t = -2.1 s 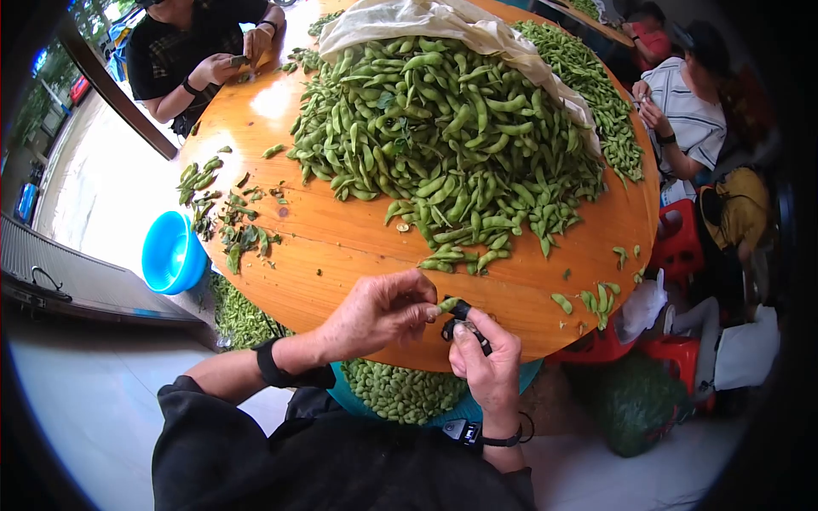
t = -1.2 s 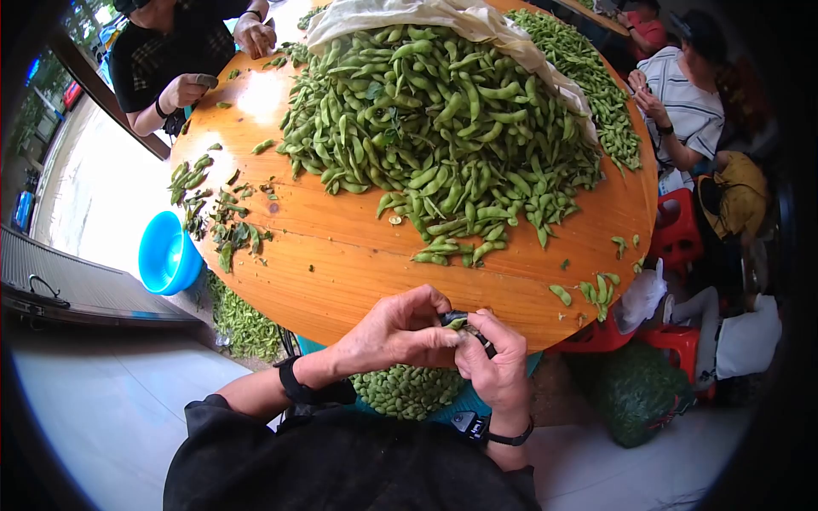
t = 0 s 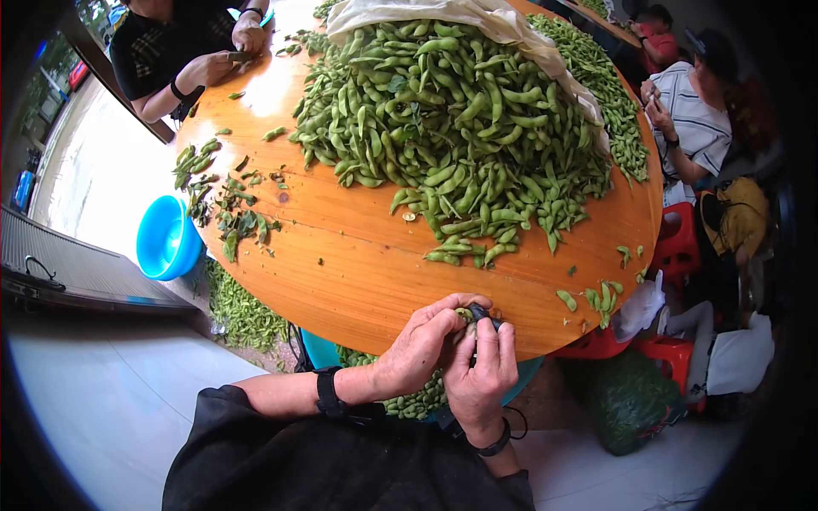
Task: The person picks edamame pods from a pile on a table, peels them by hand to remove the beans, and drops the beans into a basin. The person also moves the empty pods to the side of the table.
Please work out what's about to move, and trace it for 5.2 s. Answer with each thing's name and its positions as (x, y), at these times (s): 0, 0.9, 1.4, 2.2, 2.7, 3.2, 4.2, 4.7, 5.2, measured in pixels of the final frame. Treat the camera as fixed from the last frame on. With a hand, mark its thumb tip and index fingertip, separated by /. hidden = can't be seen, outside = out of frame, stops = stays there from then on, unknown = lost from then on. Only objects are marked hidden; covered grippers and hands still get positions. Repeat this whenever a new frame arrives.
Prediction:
green edamame pod: (465, 314) (476, 322) (473, 331) (590, 278) (590, 278) (590, 278) hidden hidden hidden
short green edamame pod: hidden hidden hidden hidden hidden hidden (457, 273) (466, 305) (462, 326)
left hand: (460, 318)/(485, 307) (467, 313)/(474, 332) (458, 324)/(478, 325) (474, 321)/(500, 306) (440, 288)/(469, 297) (361, 252)/(447, 275) (437, 274)/(444, 254) (448, 310)/(446, 302) (447, 310)/(456, 306)
right hand: (471, 333)/(479, 316) (492, 329)/(486, 319) (489, 337)/(491, 328) (590, 315)/(601, 299) (559, 331)/(562, 318) (501, 303)/(492, 289) (497, 327)/(498, 308) (471, 323)/(455, 309) (471, 335)/(464, 324)

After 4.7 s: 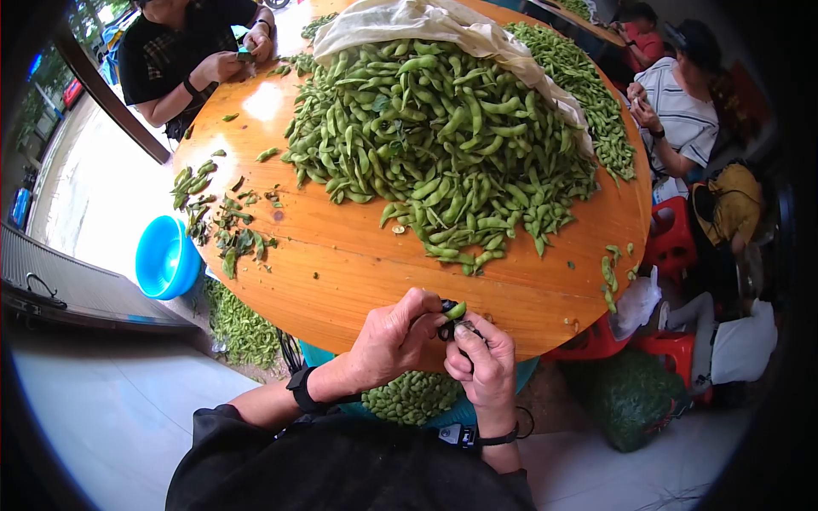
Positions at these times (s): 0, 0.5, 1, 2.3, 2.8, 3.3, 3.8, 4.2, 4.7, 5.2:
short green edamame pod: (455, 310) (452, 331) (448, 333) hidden hidden hidden hidden hidden hidden hidden
bunch of green edamame pods: (472, 216) (472, 216) (472, 216) (490, 216) (450, 243) (443, 253) (443, 252) (450, 248) (443, 253) (443, 253)
left hand: (438, 316)/(436, 308) (436, 316)/(445, 312) (442, 336)/(453, 329) (446, 236)/(459, 177) (379, 310)/(404, 259) (369, 312)/(377, 297) stops
right hand: (460, 328)/(445, 315) (461, 339)/(454, 329) (458, 347)/(459, 333) (549, 211)/(553, 193) (573, 219)/(574, 189) (489, 258)/(480, 226) (544, 140)/(562, 123) (507, 224)/(511, 201) (578, 151)/(578, 131) (560, 184)/(559, 169)

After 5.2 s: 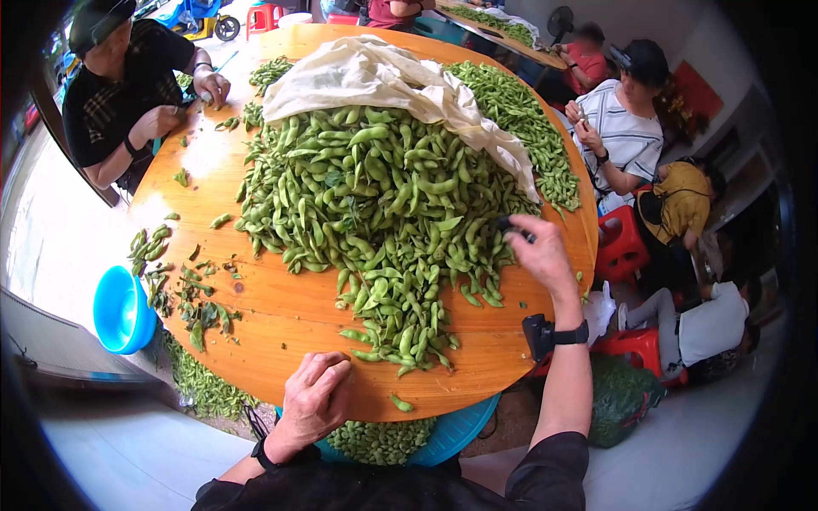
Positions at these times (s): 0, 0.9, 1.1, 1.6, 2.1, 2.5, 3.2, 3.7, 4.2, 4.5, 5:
green edamame pod: hidden hidden hidden (434, 355) (401, 382) (396, 378) (393, 385) (424, 409) hidden hidden hidden
bunch of green edamame pods: (401, 316) (418, 307) stops
left hand: (345, 378)/(349, 366) (345, 379)/(351, 366) (346, 378)/(350, 366) (345, 383)/(349, 369) (388, 394)/(396, 396) (382, 390)/(381, 387) (378, 397)/(370, 391) (414, 421)/(408, 413) (422, 419)/(418, 410) (416, 422)/(416, 410) (418, 431)/(416, 419)
right hand: (508, 236)/(507, 220) (511, 238)/(517, 232) (479, 250)/(486, 236) (435, 356)/(430, 339) (413, 380)/(411, 356) (410, 394)/(397, 380) (401, 396)/(395, 385) (434, 414)/(427, 407) (433, 424)/(431, 414) stops

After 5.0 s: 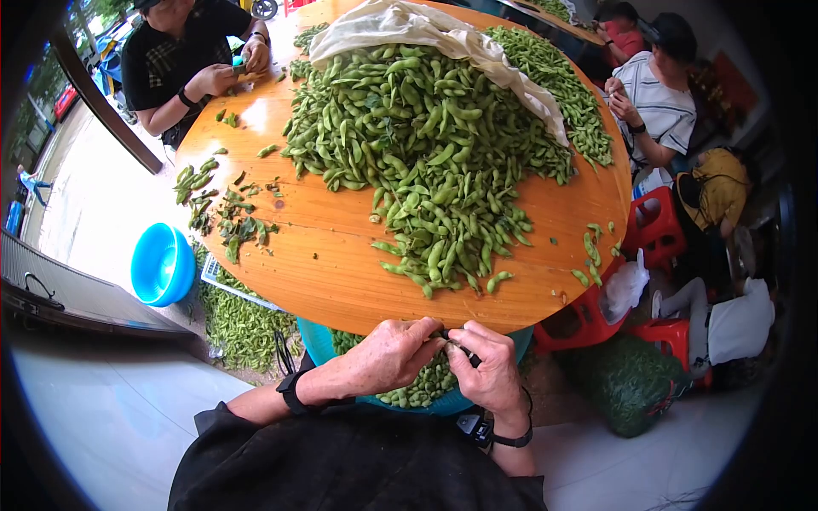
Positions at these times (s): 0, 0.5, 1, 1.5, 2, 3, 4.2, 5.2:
green edamame pod: hidden (441, 321) (434, 312) (453, 317) (457, 330) hidden hidden hidden
left hand: (437, 347)/(437, 333) (435, 317)/(453, 312) (427, 318)/(443, 303) (432, 313)/(448, 318) (426, 338)/(449, 327) (440, 320)/(444, 318) (455, 333)/(448, 339) (432, 324)/(457, 312)
right hand: (453, 346)/(452, 336) (451, 333)/(454, 320) (447, 329)/(451, 313) (463, 326)/(460, 321) (472, 339)/(471, 330) (467, 328)/(457, 309) (464, 343)/(467, 331) (451, 346)/(456, 331)

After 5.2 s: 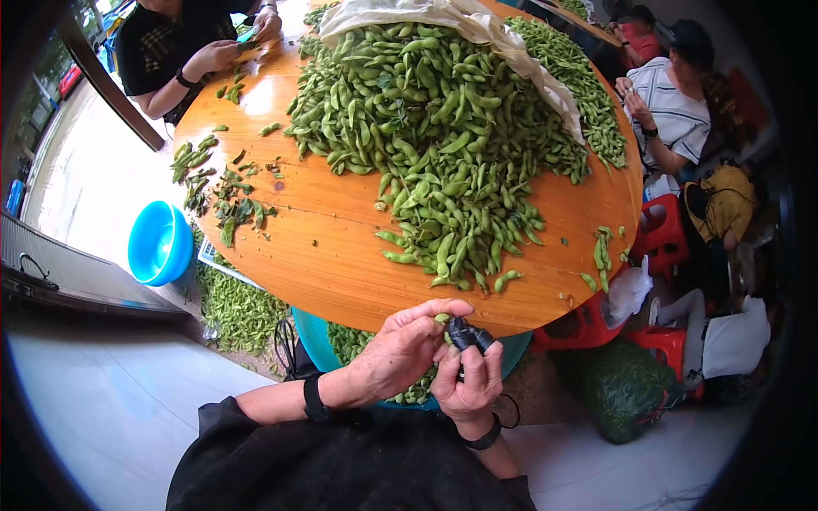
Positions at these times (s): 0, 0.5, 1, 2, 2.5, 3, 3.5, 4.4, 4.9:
green edamame pod: (444, 319) (464, 330) hidden hidden hidden hidden hidden hidden hidden
small green edamame pod: hidden hidden (428, 317) (451, 341) (508, 312) (555, 283) hidden hidden hidden
curved green edamame pod: (505, 278) (505, 278) (505, 278) (505, 278) (505, 278) (505, 278) (498, 281) (469, 328) (463, 335)
left hand: (437, 324)/(465, 312) (452, 330)/(475, 313) (418, 350)/(427, 333) (443, 337)/(440, 318) (439, 359)/(442, 331) (429, 394)/(442, 382) (473, 319)/(485, 295) (467, 336)/(463, 337) (461, 341)/(452, 341)
right hand: (455, 348)/(461, 333) (485, 339)/(490, 322) (600, 311)/(614, 298) (467, 349)/(457, 337) (455, 362)/(455, 346) (573, 310)/(578, 292) (514, 291)/(515, 269) (479, 344)/(474, 326) (473, 349)/(465, 331)

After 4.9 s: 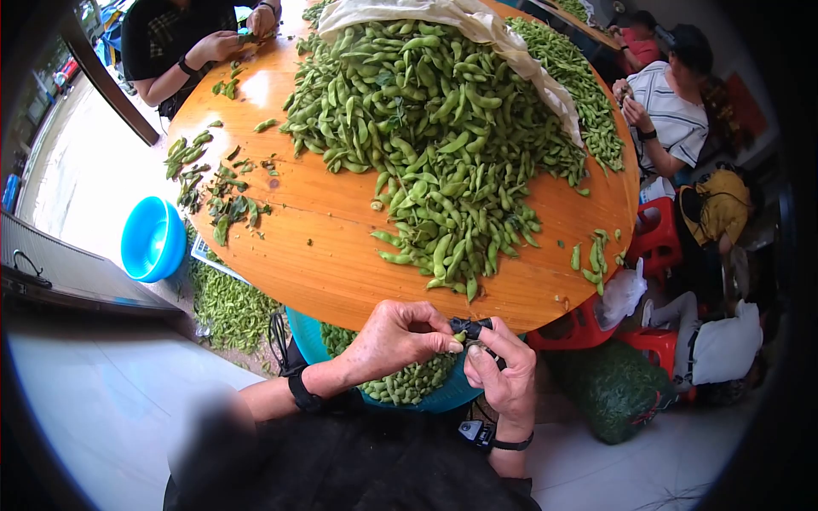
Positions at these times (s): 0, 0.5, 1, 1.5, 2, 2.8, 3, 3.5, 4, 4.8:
left hand: (458, 343)/(448, 343) (455, 349)/(448, 347) (454, 344)/(433, 345) (431, 342)/(441, 341) (440, 336)/(443, 349) (440, 337)/(434, 351) (447, 350)/(437, 332) (433, 355)/(452, 329) (432, 325)/(427, 322) (429, 326)/(425, 322)
right hand: (470, 351)/(462, 333) (470, 353)/(462, 335) (452, 355)/(456, 340) (448, 345)/(452, 333) (477, 338)/(467, 316) (461, 345)/(454, 330) (453, 351)/(448, 346) (484, 349)/(486, 337) (603, 230)/(608, 216) (585, 229)/(591, 219)

